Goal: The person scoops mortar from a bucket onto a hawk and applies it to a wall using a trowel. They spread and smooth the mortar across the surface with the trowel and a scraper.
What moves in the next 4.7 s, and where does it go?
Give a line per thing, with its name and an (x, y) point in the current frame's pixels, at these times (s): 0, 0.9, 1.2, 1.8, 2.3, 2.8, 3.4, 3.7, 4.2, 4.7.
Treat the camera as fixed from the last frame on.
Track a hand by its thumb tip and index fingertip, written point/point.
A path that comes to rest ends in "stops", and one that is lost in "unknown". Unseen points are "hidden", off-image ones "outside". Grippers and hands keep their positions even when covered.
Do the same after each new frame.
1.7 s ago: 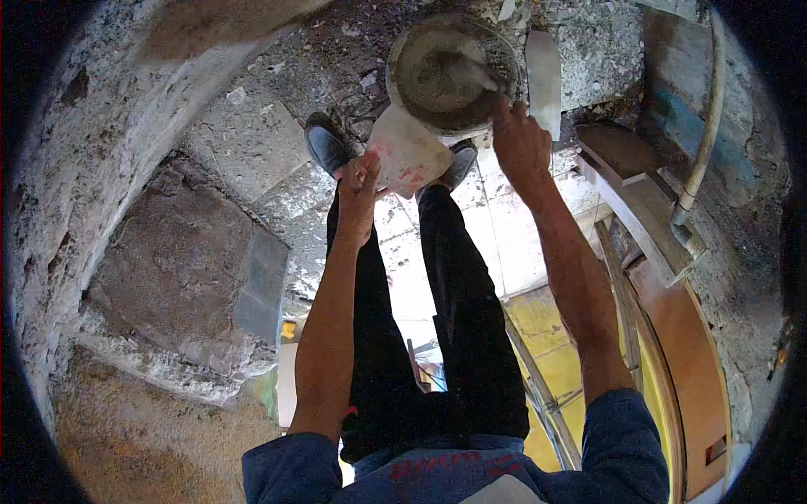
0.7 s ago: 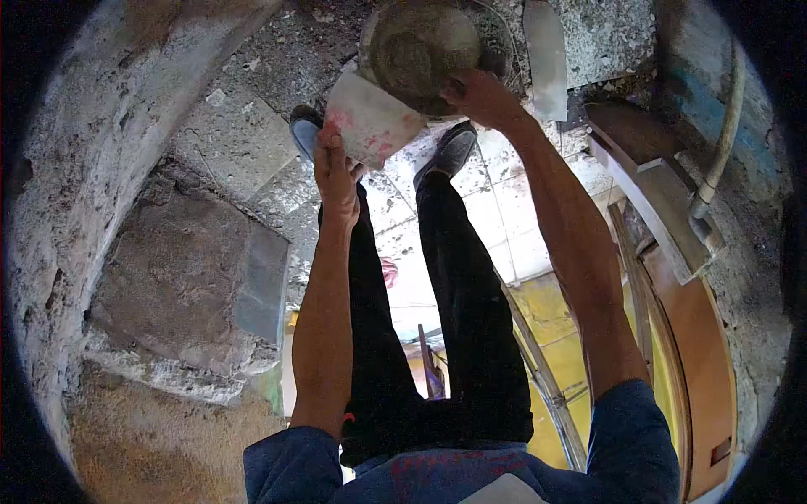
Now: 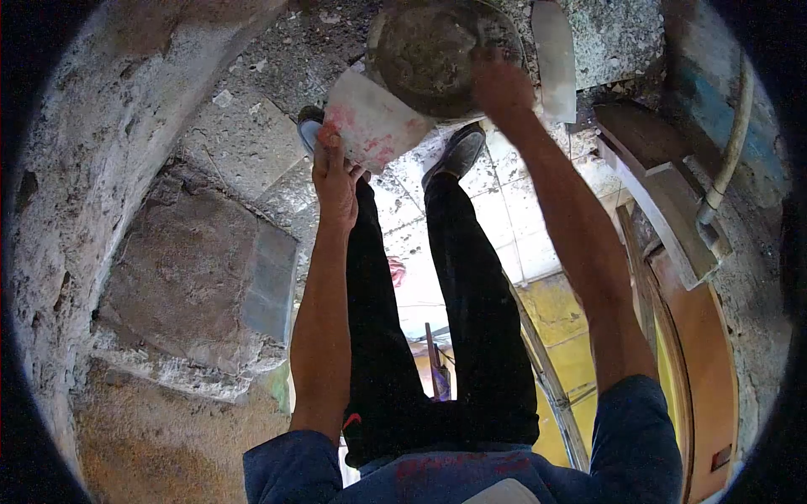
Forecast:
white plastic scraper with red print: (375, 121) (368, 131) (370, 131) (371, 132) (365, 119) (370, 114) (421, 89) (428, 91) (440, 99) (425, 71)
small mortar trowel: (462, 63) (463, 61) (464, 84) (458, 67) (451, 86) (462, 89) (453, 102) (451, 119) (470, 113) (456, 120)
left hand: (335, 137)/(332, 125) (329, 148)/(327, 134) (328, 150)/(328, 134) (328, 148)/(331, 133) (323, 132)/(325, 116) (326, 120)/(331, 104) (381, 89)/(387, 75) (393, 87)/(397, 72) (406, 83)/(408, 69) (376, 81)/(372, 61)
right hand: (474, 74)/(480, 61) (461, 90)/(455, 58) (458, 131)/(462, 103) (451, 98)/(452, 74) (462, 107)/(471, 95) (501, 112)/(505, 107) (491, 147)/(500, 126) (481, 145)/(492, 124) (494, 140)/(503, 118) (511, 132)/(511, 110)

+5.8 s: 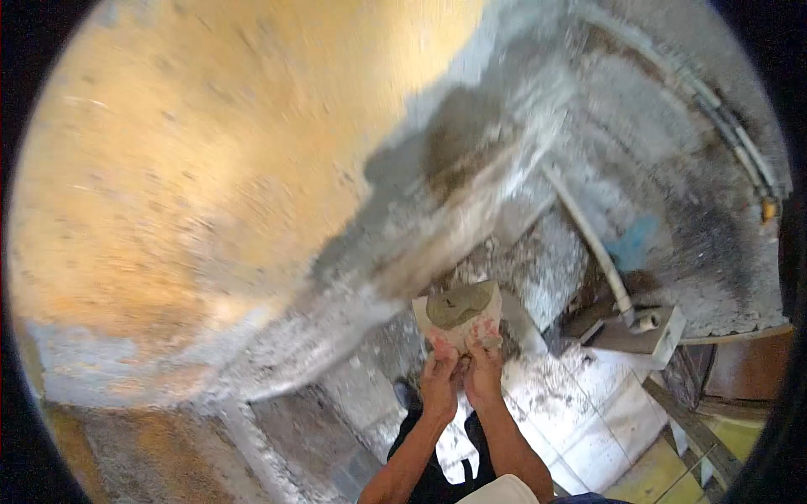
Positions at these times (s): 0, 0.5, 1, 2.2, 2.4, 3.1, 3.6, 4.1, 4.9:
white plastic scraper with red print: (459, 318) (435, 157) outside hidden hidden hidden hidden outside (386, 99)
left hand: (451, 355)/(447, 341) (249, 397)/(232, 379) (74, 363)/(56, 360) (84, 342)/(63, 340) (88, 341)/(68, 341) stops
right hand: (473, 337)/(480, 319) (510, 164)/(499, 142) unknown

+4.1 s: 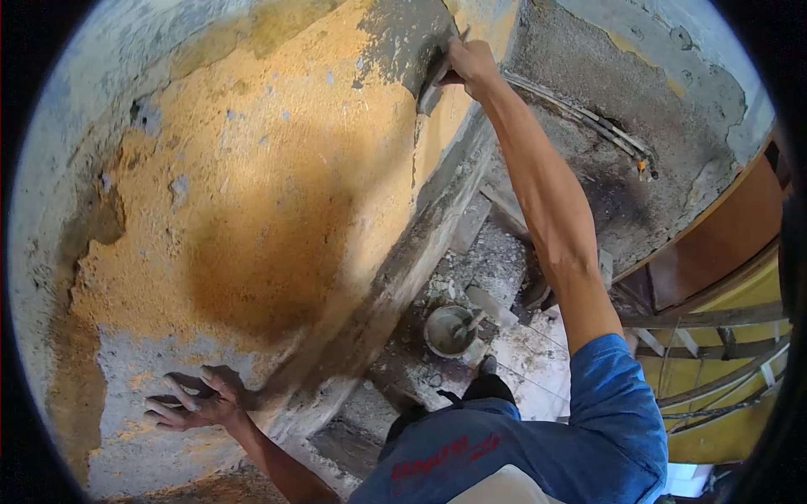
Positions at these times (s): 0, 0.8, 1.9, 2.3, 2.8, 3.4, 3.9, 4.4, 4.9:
white plastic scraper with red print: (439, 76) (466, 154) (470, 67) (456, 29) (336, 1) (446, 88) (431, 111) outside (505, 19)
right hand: (447, 39)/(441, 57) (473, 142)/(468, 155) (474, 58)/(475, 63) (461, 12)/(461, 20) outside (454, 75)/(448, 88) (445, 101)/(436, 121) outside (503, 23)/(498, 20)

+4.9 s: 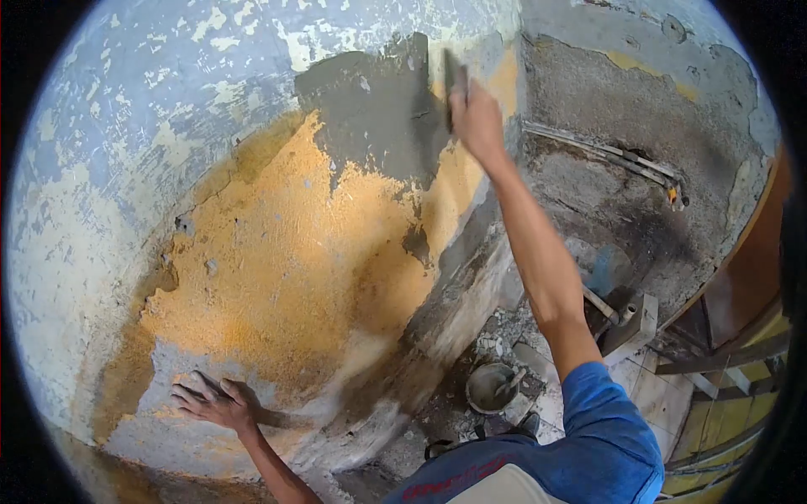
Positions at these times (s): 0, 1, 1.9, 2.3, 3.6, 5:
white plastic scraper with red print: (454, 88) (352, 146) (435, 61) (462, 126) (453, 106) (429, 125)
right hand: (449, 94)/(451, 89) (374, 174)/(360, 148) (436, 48)/(446, 66) (460, 113)/(463, 123) (451, 96)/(454, 112) (431, 151)/(434, 127)

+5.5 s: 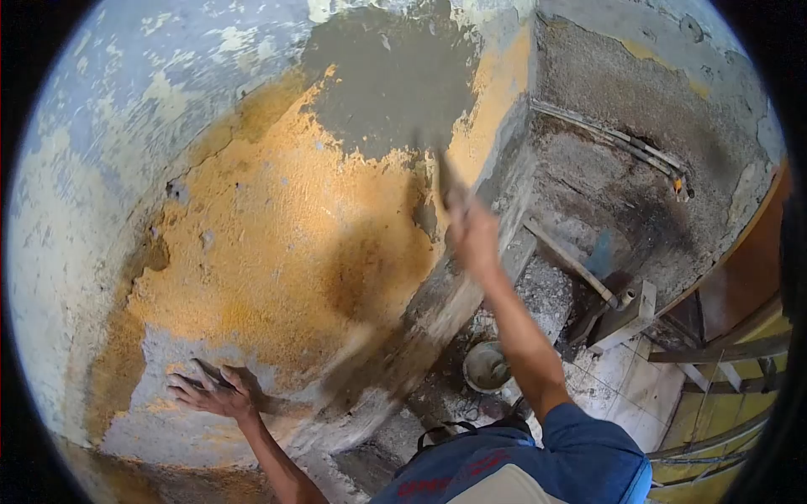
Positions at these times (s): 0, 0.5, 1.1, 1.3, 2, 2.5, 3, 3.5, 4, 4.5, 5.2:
white plastic scraper with red print: (450, 189) (383, 201) (365, 141) (397, 185) (353, 149) (467, 73) (408, 149) (368, 184) (367, 171) (486, 43) (504, 68)
right hand: (451, 199)/(452, 195) (392, 229)/(389, 194) (376, 175)/(364, 143) (427, 206)/(409, 178) (376, 180)/(353, 154) (476, 92)/(476, 68) (434, 191)/(426, 163) (388, 201)/(369, 175) (394, 197)/(367, 174) (482, 40)/(484, 49) (505, 81)/(505, 68)

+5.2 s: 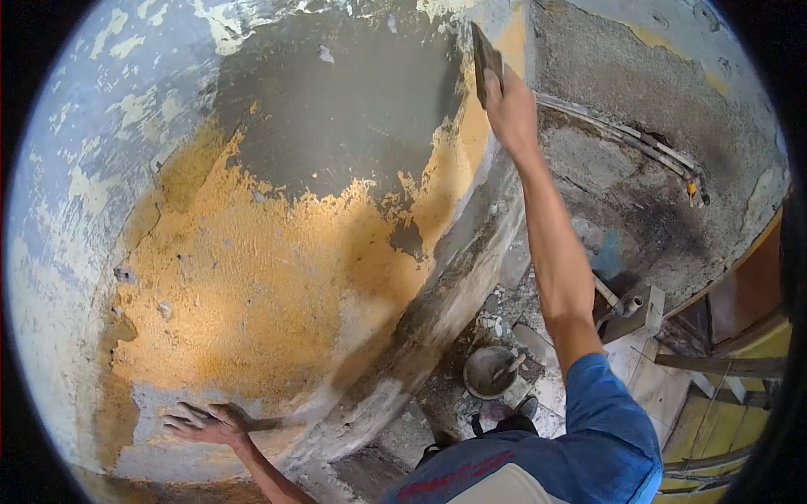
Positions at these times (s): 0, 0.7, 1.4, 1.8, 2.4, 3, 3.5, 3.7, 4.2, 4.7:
white plastic scraper with red print: (487, 66) (396, 35) (309, 260) (434, 240) (438, 275) (450, 377) (468, 418) (476, 414) (478, 419) (478, 423)
left hand: (210, 405)/(174, 404) (207, 407)/(174, 403) (210, 406)/(178, 402) (211, 405)/(175, 400) (210, 405)/(176, 400) (457, 415)/(453, 409) (456, 429)/(452, 429) (465, 424)/(463, 425) (463, 427)/(464, 426) (464, 431)/(464, 430)
right hand: (488, 83)/(488, 65) (402, 78)/(397, 49) (333, 290)/(309, 274) (436, 247)/(436, 253) (464, 279)/(450, 269) (463, 393)/(454, 398) (516, 369)/(509, 360) (509, 375)/(506, 372) (503, 374)/(503, 371) (503, 379)/(505, 375)

